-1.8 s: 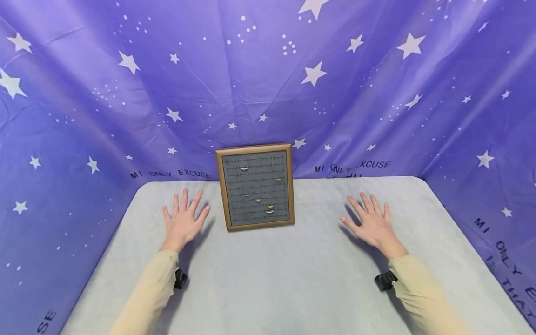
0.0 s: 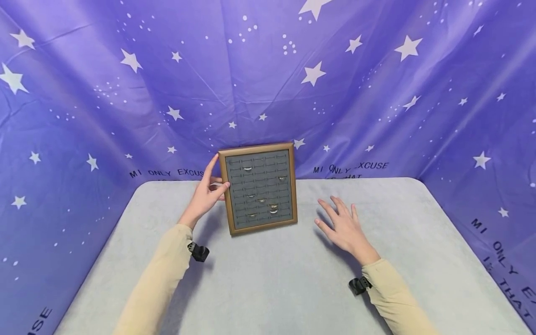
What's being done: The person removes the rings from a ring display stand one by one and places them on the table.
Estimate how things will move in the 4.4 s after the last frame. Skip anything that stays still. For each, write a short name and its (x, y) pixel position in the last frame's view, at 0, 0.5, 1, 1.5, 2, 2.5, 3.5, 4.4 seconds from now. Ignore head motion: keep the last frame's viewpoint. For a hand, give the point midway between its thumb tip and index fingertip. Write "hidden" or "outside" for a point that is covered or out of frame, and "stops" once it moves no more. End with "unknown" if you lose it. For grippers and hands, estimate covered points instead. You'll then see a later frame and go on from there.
left hand: (226, 169) (223, 175) (224, 177) stops
right hand: (321, 211) (300, 203) (279, 190) (267, 181) (254, 181) (249, 178) stops

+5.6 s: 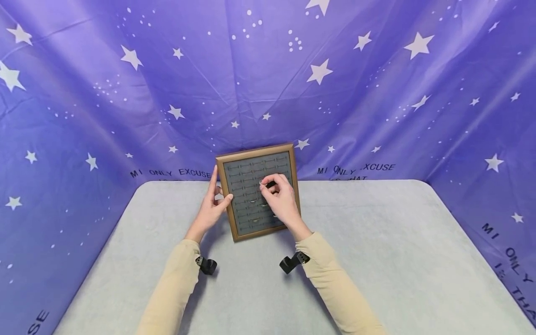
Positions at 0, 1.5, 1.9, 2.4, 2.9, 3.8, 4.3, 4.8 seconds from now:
silver ring: (261, 184) (306, 205) (317, 207) (325, 217) (331, 218) (331, 218) hidden hidden
right hand: (264, 185) (310, 207) (321, 209) (330, 218) (337, 217) (337, 219) (337, 212) (323, 208)

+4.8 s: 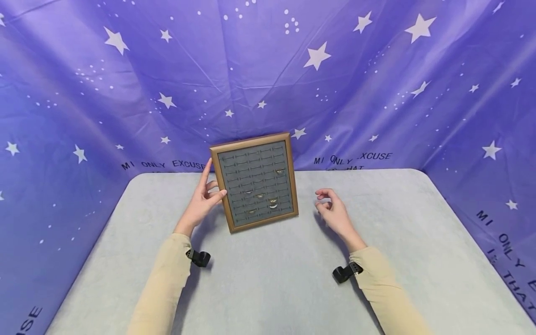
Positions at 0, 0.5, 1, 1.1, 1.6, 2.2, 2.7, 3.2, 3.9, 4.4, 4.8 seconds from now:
gold ring: (280, 171) (280, 171) (280, 171) (280, 171) (280, 171) (278, 173) (279, 174) (280, 175) (280, 178) (281, 181) (289, 186)
right hand: (321, 199) (302, 189) (289, 179) (288, 178) (285, 175) (283, 176) (283, 175) (284, 176) (285, 178) (287, 182) (294, 187)

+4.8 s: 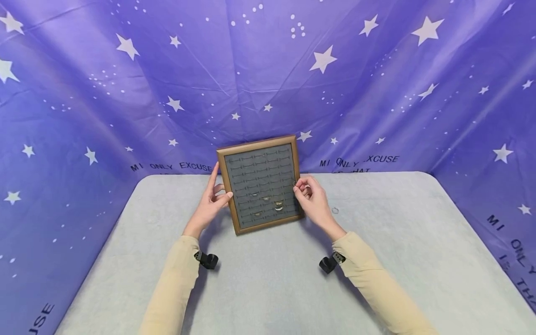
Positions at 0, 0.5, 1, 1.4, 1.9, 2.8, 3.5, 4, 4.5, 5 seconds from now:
gold ring: (295, 188) (304, 190) (311, 194) (320, 197) (330, 197) (343, 203) (348, 209) stops
right hand: (300, 189) (310, 193) (317, 199) (325, 203) (335, 201) (349, 207) (355, 209) (357, 210) (358, 204) (346, 201)

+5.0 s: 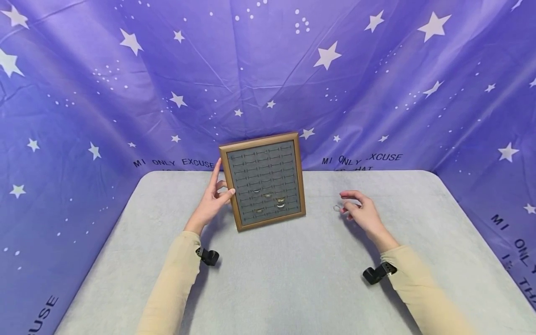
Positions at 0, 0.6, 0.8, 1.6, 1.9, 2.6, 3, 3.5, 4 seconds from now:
right hand: (348, 199) (330, 200) (322, 199) (292, 194) (282, 193) (263, 193) (260, 194) stops

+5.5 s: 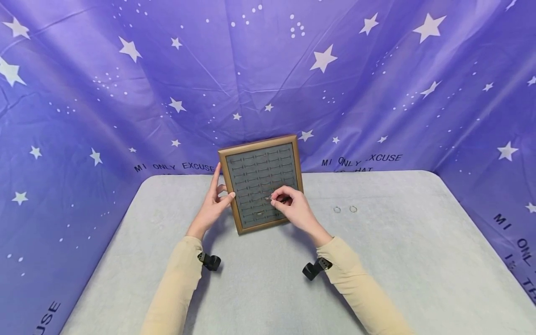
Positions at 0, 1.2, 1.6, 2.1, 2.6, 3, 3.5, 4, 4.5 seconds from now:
thin silver ring: (271, 200) (295, 204) (307, 204) (320, 204) (332, 206) (340, 206) (351, 207) (360, 207) (366, 208)
right hand: (276, 201) (300, 204) (311, 205) (324, 205) (337, 207) (347, 208) (358, 207) (366, 207) (373, 207)

